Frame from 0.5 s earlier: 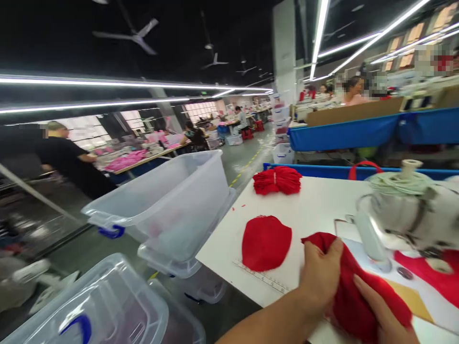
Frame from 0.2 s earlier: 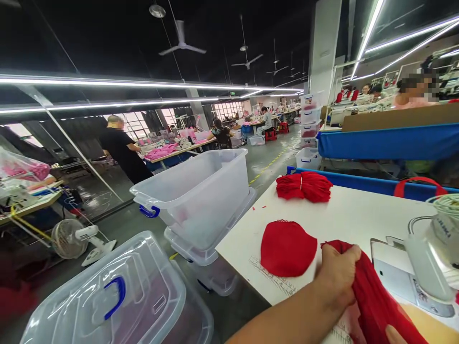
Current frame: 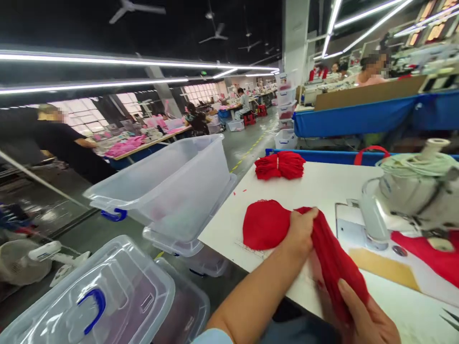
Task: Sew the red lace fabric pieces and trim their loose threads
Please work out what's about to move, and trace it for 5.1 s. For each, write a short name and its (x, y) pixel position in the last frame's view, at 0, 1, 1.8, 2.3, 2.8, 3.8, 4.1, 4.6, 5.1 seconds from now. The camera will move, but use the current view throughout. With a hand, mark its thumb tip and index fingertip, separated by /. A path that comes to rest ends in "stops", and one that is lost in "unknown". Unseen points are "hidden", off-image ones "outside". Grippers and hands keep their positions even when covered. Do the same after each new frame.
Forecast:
red lace fabric piece: (333, 263) (376, 254) (369, 249) (360, 240) (363, 234) (356, 242) (357, 242) (351, 240) (381, 264)
left hand: (324, 203)/(314, 214) (384, 241)/(368, 243) (366, 221)/(347, 230) (351, 211)/(334, 223) (359, 212)/(343, 224) (351, 221)/(337, 230) (353, 223)/(341, 232) (347, 218)/(338, 231) (258, 197)/(261, 196)
right hand: (336, 282)/(331, 271) (368, 249)/(362, 244) (356, 256)/(353, 276) (354, 255)/(359, 289) (372, 249)/(373, 277) (365, 255)/(361, 265) (375, 257)/(374, 279) (371, 254)/(368, 272) (373, 283)/(376, 271)

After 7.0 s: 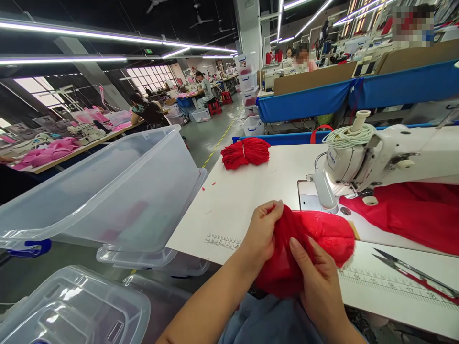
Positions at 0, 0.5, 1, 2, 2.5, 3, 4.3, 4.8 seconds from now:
red lace fabric piece: (285, 250) (276, 247) (295, 248) (300, 242) (286, 237) (283, 240) (289, 228) (277, 222)
left hand: (291, 198)/(281, 215) (269, 183)/(265, 194) (274, 242)/(297, 222) (305, 209)/(301, 217) (286, 195)/(281, 203) (274, 195)/(277, 200) (295, 206)/(292, 208) unknown
right hand: (289, 241)/(287, 242) (283, 254)/(281, 250) (305, 232)/(302, 231) (310, 233)/(299, 231) (293, 234)/(291, 232) (293, 242)/(291, 241) (300, 222)/(292, 214) (284, 240)/(279, 242)

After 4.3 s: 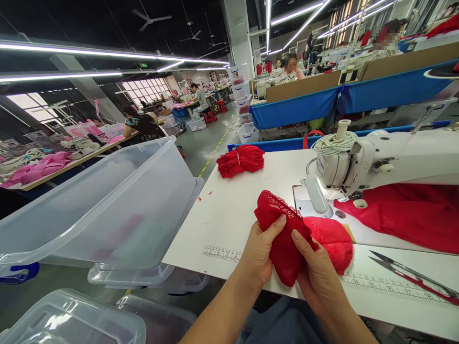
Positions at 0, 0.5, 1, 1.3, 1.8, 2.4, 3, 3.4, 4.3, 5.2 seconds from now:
red lace fabric piece: (284, 237) (273, 231) (267, 227) (273, 228) (275, 221) (274, 228) (291, 239) (288, 253) (290, 231) (286, 230)
right hand: (294, 230)/(287, 222) (280, 250)/(276, 251) (277, 258)/(277, 271) (281, 252)/(284, 266) (284, 247)/(282, 252) (287, 269)/(276, 255) (303, 245)/(298, 245) (295, 275)/(292, 261) (296, 224)/(295, 219) (290, 227)/(285, 221)

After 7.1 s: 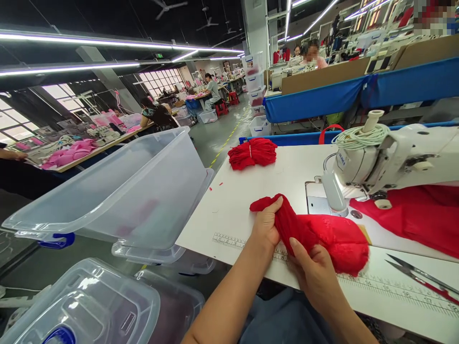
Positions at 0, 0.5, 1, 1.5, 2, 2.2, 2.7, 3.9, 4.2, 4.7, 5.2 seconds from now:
red lace fabric piece: (336, 243) (336, 243) (336, 243) (336, 243) (336, 243) (336, 243) (336, 243) (340, 252) (338, 244) (349, 249) (344, 250)
red lace fabric piece: (286, 222) (292, 221) (287, 222) (294, 219) (291, 217) (266, 197) (274, 218) (241, 199) stops
red and black thread snips: (425, 278) (425, 278) (425, 278) (425, 278) (425, 278) (425, 278) (425, 278) (430, 277) (393, 255) (396, 240) (388, 236)
left hand: (285, 193)/(278, 201) (291, 197)/(285, 204) (283, 198)/(280, 202) (307, 210)/(302, 216) (298, 198)/(294, 207) (275, 186)/(272, 196) (283, 204)/(283, 212) (331, 231)/(332, 232) (337, 223)/(320, 223) (349, 225)/(330, 220) (353, 232)/(339, 227)
right hand: (290, 236)/(293, 251) (293, 221)/(293, 214) (292, 234)/(291, 240) (304, 220)/(302, 228) (299, 227)/(312, 250) (287, 247)/(292, 268) (294, 226)/(290, 227) (421, 284)/(417, 278) (372, 256)/(357, 249) (363, 237)/(370, 244) (366, 236)/(370, 239)

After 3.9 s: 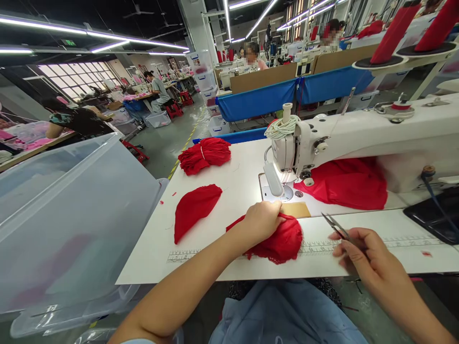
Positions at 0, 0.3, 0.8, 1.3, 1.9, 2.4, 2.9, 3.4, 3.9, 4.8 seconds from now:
red lace fabric piece: (276, 240) (261, 238) (273, 240) (276, 243) (273, 238) (272, 241) stops
red and black thread snips: (343, 234) (317, 227) (316, 214) (314, 211) (304, 206) (306, 208) (303, 219) (296, 219) stops
left hand: (279, 217)/(279, 219) (277, 211)/(266, 215) (284, 210)/(273, 210) (289, 216)/(282, 213) (287, 210)/(289, 210) (286, 207)/(286, 211) (285, 207)/(287, 209) (285, 208)/(287, 210) (285, 208)/(288, 212) (285, 206)/(291, 210)
right hand: (339, 241)/(338, 237) (305, 232)/(298, 228) (297, 218)/(305, 222) (301, 215)/(306, 216) (298, 211)/(300, 211) (296, 210)/(301, 215) (301, 224)/(303, 210) (293, 221)/(296, 217) stops

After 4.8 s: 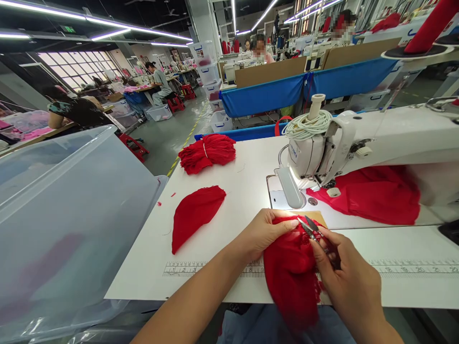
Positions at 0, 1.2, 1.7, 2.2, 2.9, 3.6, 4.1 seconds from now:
left hand: (309, 223)/(313, 225) (303, 218)/(300, 231) (307, 222)/(306, 234) (305, 220)/(302, 234) (308, 222)/(305, 243) (305, 221)/(304, 227) (305, 221)/(305, 229)

